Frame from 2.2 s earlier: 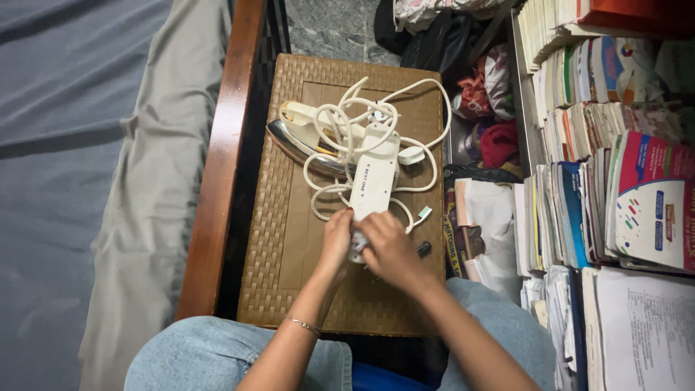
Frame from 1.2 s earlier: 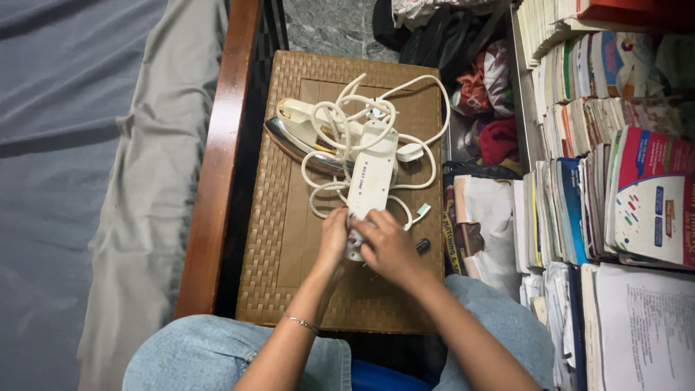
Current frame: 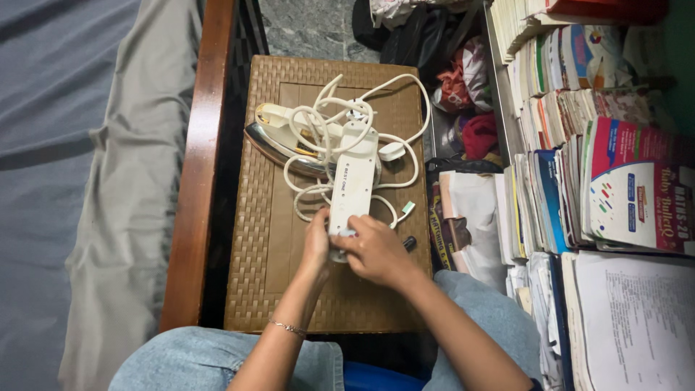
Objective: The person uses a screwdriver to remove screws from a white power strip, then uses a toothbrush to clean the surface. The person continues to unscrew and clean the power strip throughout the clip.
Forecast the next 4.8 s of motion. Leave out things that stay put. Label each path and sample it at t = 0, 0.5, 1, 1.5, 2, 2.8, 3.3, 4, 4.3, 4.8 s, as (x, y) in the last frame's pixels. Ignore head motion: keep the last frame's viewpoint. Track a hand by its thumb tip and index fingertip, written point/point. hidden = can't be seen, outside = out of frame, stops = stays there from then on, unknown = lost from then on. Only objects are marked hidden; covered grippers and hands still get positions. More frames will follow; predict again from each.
small patterned cloth: (345, 234) (342, 235) (340, 252) (342, 249) (345, 231) (345, 232) (347, 227) (352, 220) (343, 241) (345, 237)
right hand: (351, 256)/(334, 241) (346, 252)/(333, 235) (349, 258)/(339, 237) (351, 255)/(337, 237) (354, 238)/(341, 218) (353, 241)/(340, 218) (356, 234)/(341, 210) (358, 232)/(343, 209) (346, 246)/(337, 222) (350, 243)/(344, 222)

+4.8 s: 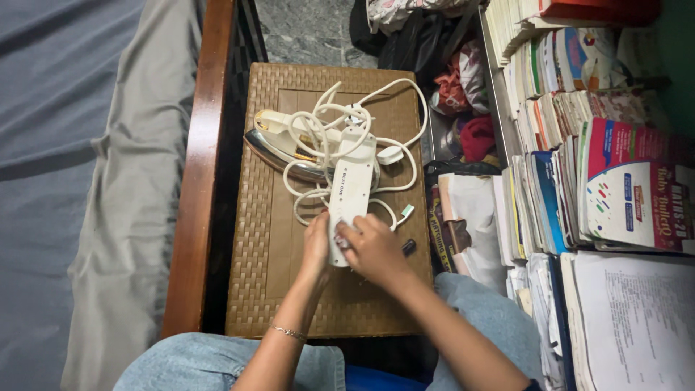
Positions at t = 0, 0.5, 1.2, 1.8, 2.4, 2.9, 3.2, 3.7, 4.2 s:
small patterned cloth: (342, 241) (347, 232) (348, 217) (346, 219) (342, 227) (353, 213) (360, 213) (370, 213) (380, 226)
left hand: (324, 214)/(337, 213) (321, 212)/(336, 211) (325, 213)/(336, 214) (325, 212)/(334, 211) (325, 214)/(335, 213) (325, 216)/(334, 214) (328, 216)/(335, 216) (336, 214)/(337, 213) (343, 217)/(353, 211)
right hand: (347, 247)/(340, 226) (350, 247)/(333, 228) (354, 232)/(342, 209) (348, 233)/(336, 207) (345, 236)/(340, 207) (352, 233)/(338, 205) (358, 234)/(346, 208) (378, 233)/(369, 208) (361, 220)/(365, 208)

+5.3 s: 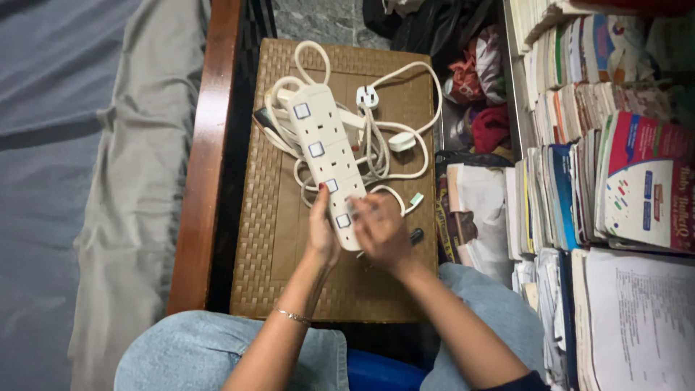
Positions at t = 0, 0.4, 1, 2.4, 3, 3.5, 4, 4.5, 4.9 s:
white power strip: (330, 167) (326, 168) (342, 179) (324, 201) (297, 199) (308, 195) (302, 195) (312, 192) (311, 193)
small patterned cloth: (354, 207) (338, 225) (382, 189) (362, 217) (340, 239) (314, 232) (317, 222) (311, 220) (319, 220)
left hand: (323, 186)/(350, 183) (321, 188)/(344, 185) (346, 193)/(352, 189) (310, 186)/(307, 183) (283, 182)/(287, 173) (294, 169)/(293, 160) (272, 135)/(274, 137) (283, 141)/(275, 140) (280, 136)/(275, 141)
right hand: (359, 218)/(354, 199) (345, 232)/(340, 220) (379, 191)/(381, 184) (359, 211)/(357, 211) (338, 241)/(338, 233) (313, 233)/(312, 218) (314, 224)/(309, 210) (311, 220)/(314, 210) (310, 219)/(314, 211)

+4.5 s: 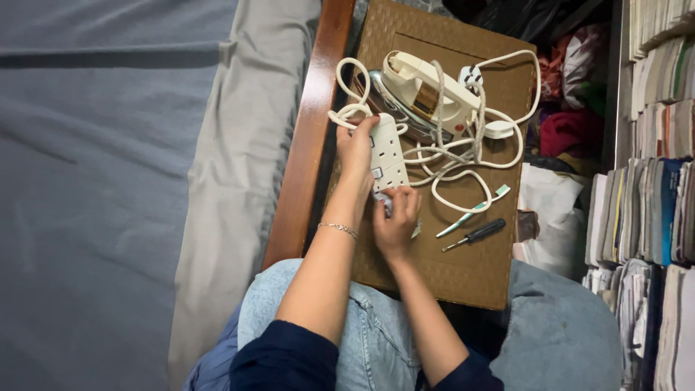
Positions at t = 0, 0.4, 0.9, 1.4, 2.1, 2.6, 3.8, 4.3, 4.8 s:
small patterned cloth: (383, 201) (393, 202) (402, 204) (410, 199) (414, 192) (415, 187) (410, 183) (412, 186) (417, 191)
right hand: (383, 200)/(389, 191) (384, 199)/(390, 193) (396, 199)/(402, 197) (400, 199)/(405, 196) (407, 187)/(411, 187) (408, 184)/(410, 183) (401, 190)/(402, 178) (405, 192)/(404, 181) (408, 200)/(404, 180)

